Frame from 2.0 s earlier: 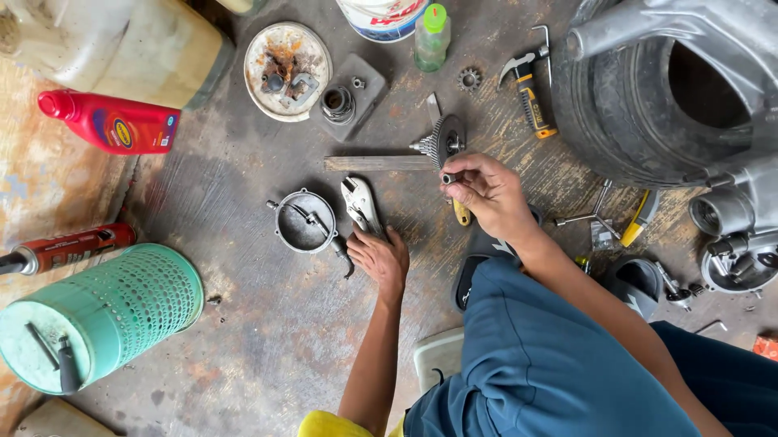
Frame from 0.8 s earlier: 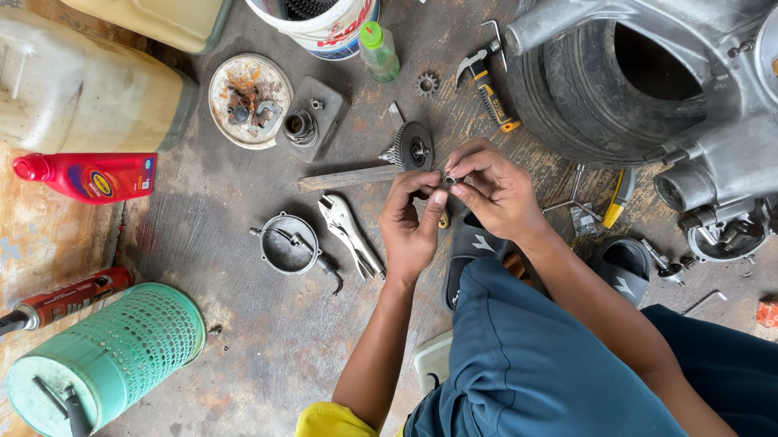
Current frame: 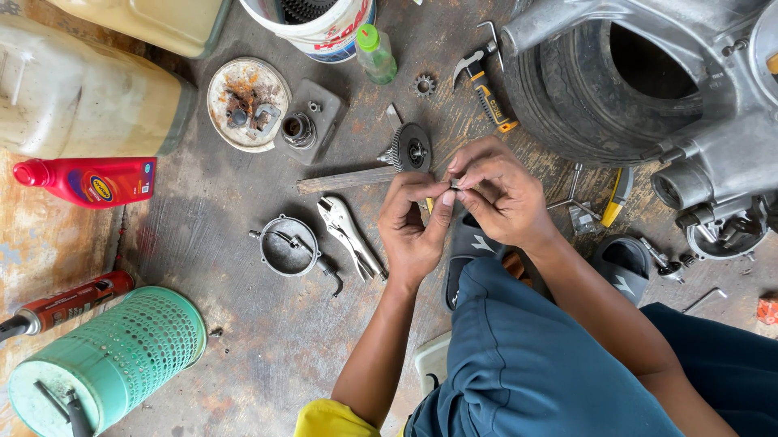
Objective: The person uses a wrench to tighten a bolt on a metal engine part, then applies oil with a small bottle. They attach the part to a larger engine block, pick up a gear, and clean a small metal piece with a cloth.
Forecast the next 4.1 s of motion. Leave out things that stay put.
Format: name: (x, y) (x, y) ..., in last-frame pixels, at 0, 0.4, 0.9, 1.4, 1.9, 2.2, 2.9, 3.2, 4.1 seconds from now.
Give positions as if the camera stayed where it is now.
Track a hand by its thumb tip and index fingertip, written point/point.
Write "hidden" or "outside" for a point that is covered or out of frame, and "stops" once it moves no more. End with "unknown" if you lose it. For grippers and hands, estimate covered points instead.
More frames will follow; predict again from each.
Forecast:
small metal nut: (453, 183) (444, 184) (418, 181) (358, 187) (292, 195) (260, 212) (178, 149) outside outside
clear squirt bottle with green cap: (376, 56) (376, 56) (376, 56) (376, 56) (378, 73) (399, 89) (333, 53) outside outside
left hand: (452, 193)/(447, 186) (429, 189)/(429, 166) (408, 184)/(411, 160) (352, 196)/(352, 172) (285, 204)/(287, 188) (253, 223)/(258, 198) (174, 162)/(177, 133) outside outside
right hand: (455, 192)/(461, 186) (446, 187)/(447, 175) (422, 187)/(416, 169) (376, 118)/(399, 59) (368, 91)/(385, 55) (393, 94)/(414, 35) (331, 73)/outside outside outside

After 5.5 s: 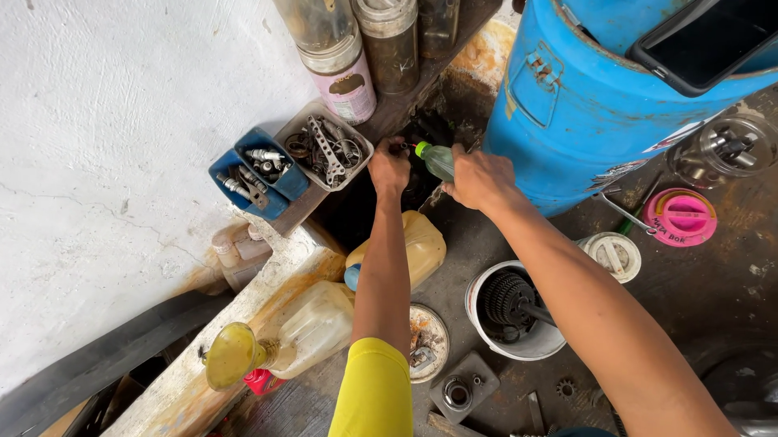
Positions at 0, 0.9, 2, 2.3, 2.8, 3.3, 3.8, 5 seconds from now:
small metal nut: (399, 148) (403, 149) (520, 229) (499, 346) (476, 409) outside outside hidden
clear squirt bottle with green cap: (442, 161) (453, 156) (647, 310) (709, 425) (582, 379) (558, 376) stops
left hand: (406, 153)/(403, 143) (413, 157)/(404, 154) (516, 243)/(518, 227) (500, 347)/(496, 337) (480, 409)/(476, 401) outside outside outside
right hand: (451, 184)/(462, 150) (449, 180)/(468, 149) (617, 325)/(666, 284) (666, 409)/(759, 408) (559, 376)/(597, 355) outside outside outside

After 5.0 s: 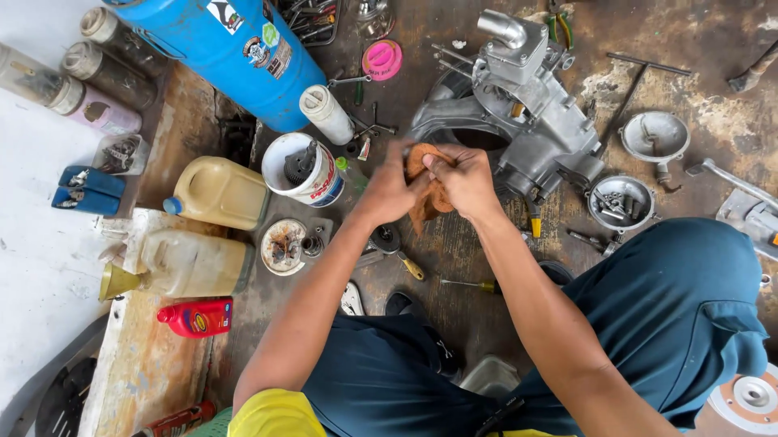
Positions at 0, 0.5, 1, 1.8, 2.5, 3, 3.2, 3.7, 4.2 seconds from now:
small metal nut: hidden hidden (418, 155) (425, 170) (432, 205) (442, 222) (448, 226) (440, 188) (433, 170)
orange cloth: (427, 180) (424, 160) (414, 180) (408, 192) (414, 206) (416, 201) (411, 197) (410, 190) (409, 187)
left hand: (435, 176)/(413, 152) (428, 159)/(420, 126) (405, 168)/(402, 136) (398, 180)/(400, 143) (396, 191)/(411, 168) (392, 189)/(407, 161) (391, 185)/(397, 157) (404, 181)/(402, 145) (401, 168)/(406, 149)
right hand: (424, 162)/(420, 155) (438, 146)/(426, 140) (428, 157)/(429, 136) (430, 174)/(421, 160) (438, 204)/(424, 200) (449, 221)/(437, 215) (455, 231)/(445, 226) (442, 197)/(445, 177) (431, 177)/(436, 159)

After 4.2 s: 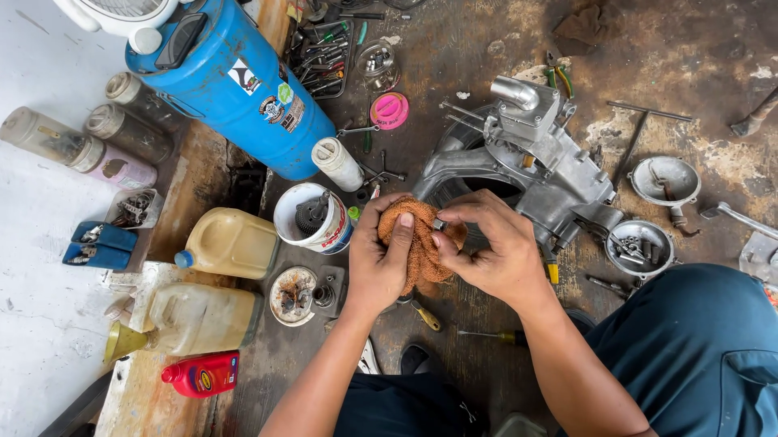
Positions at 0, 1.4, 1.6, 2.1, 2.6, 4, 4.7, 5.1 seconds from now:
small metal nut: (439, 223) (442, 224) (443, 228) (443, 230) (446, 220) (462, 182) hidden hidden
orange cloth: (416, 240) (427, 250) (424, 250) (426, 250) (415, 244) (434, 239) (429, 229) (451, 252)
left hand: (406, 219)/(412, 200) (424, 228)/(428, 204) (427, 227)/(429, 203) (429, 227)/(432, 205) (419, 210)/(399, 190) (435, 243)/(429, 249) (420, 219)/(420, 208) (368, 266)/(358, 247)
right hand: (437, 230)/(442, 213) (444, 235)/(456, 215) (442, 235)/(453, 220) (445, 234)/(451, 221) (443, 222)/(456, 213) (464, 195)/(465, 182) (449, 188)/(448, 183) (431, 234)/(442, 226)

